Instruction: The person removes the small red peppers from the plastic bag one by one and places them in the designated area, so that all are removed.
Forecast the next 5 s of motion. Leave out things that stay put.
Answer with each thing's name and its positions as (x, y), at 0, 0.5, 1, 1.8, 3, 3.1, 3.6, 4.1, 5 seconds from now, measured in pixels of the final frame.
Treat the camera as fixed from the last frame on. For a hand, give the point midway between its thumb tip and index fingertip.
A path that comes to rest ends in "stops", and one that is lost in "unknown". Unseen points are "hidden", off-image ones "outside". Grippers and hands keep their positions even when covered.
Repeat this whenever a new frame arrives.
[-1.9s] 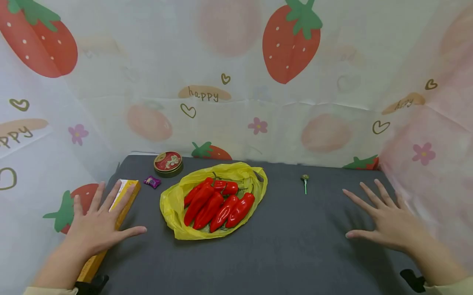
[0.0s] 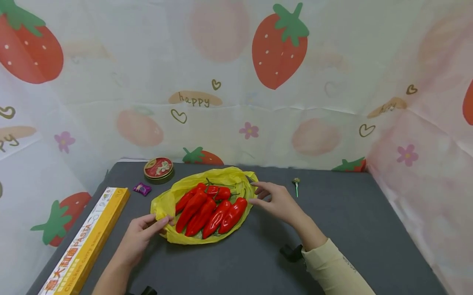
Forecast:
small red pepper: (234, 215) (234, 215) (232, 216) (246, 207) (317, 211) (323, 213) (348, 221) (361, 229) (360, 237)
right hand: (245, 191) (235, 194) (229, 197) (239, 184) (304, 191) (309, 192) (330, 200) (341, 208) (343, 204)

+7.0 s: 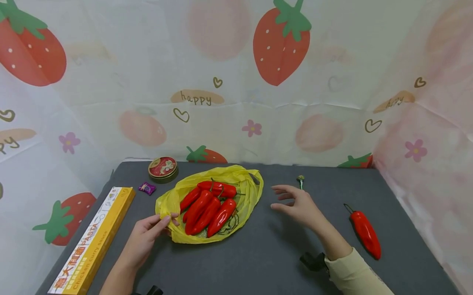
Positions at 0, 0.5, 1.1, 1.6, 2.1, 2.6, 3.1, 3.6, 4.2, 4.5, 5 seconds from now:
small red pepper: (220, 188) (220, 188) (220, 188) (220, 188) (221, 179) (219, 178) (243, 185) (261, 195) (285, 206) (301, 211) (329, 218)
right hand: (266, 194) (248, 190) (230, 185) (226, 186) (226, 180) (228, 172) (250, 160) (258, 168) (274, 184) (288, 189) (313, 197)

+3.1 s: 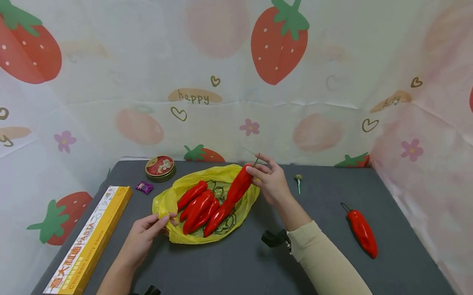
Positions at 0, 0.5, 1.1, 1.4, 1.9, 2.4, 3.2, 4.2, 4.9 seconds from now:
small red pepper: (240, 184) (259, 194) (283, 206) (298, 210) (326, 217) (343, 223) (348, 232) stops
right hand: (248, 160) (256, 167) (272, 183) (286, 189) (311, 196) (327, 203) (329, 213) (300, 196) (263, 191)

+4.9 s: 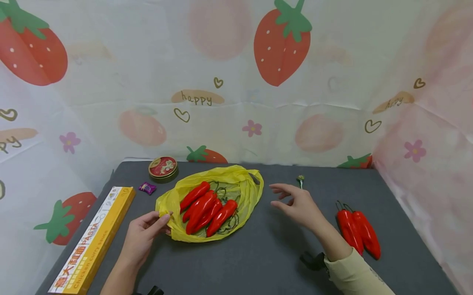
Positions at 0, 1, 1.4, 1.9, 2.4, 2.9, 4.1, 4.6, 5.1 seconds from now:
small red pepper: (222, 217) (222, 217) (222, 217) (221, 219) (220, 221) (226, 212) (295, 217) (324, 225) (332, 231)
right hand: (265, 192) (237, 199) (227, 200) (226, 204) (224, 207) (232, 198) (284, 196) (306, 204) (313, 210)

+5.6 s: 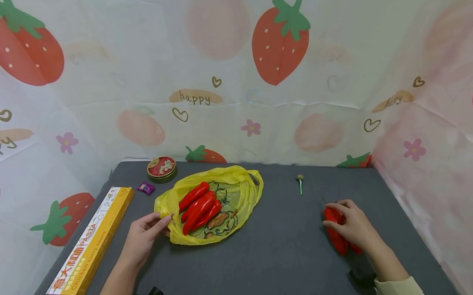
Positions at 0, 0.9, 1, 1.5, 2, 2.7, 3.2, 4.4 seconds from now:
small red pepper: (199, 211) (199, 211) (199, 211) (199, 211) (199, 211) (199, 211) (199, 211) (215, 195)
right hand: (315, 211) (306, 201) (300, 198) (274, 191) (245, 188) (214, 189) (205, 192) (218, 177)

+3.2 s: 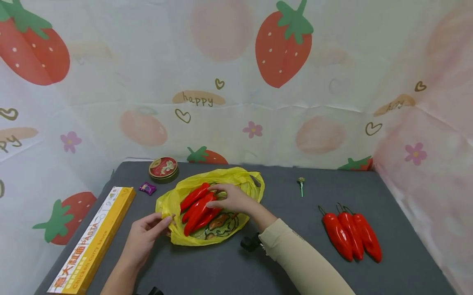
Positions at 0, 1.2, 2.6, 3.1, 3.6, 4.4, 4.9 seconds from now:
small red pepper: (200, 211) (217, 196) (292, 215) (310, 225) (320, 231) (324, 236) (323, 235)
right hand: (206, 193) (220, 178) (282, 190) (298, 204) (303, 210) (305, 217) (304, 206)

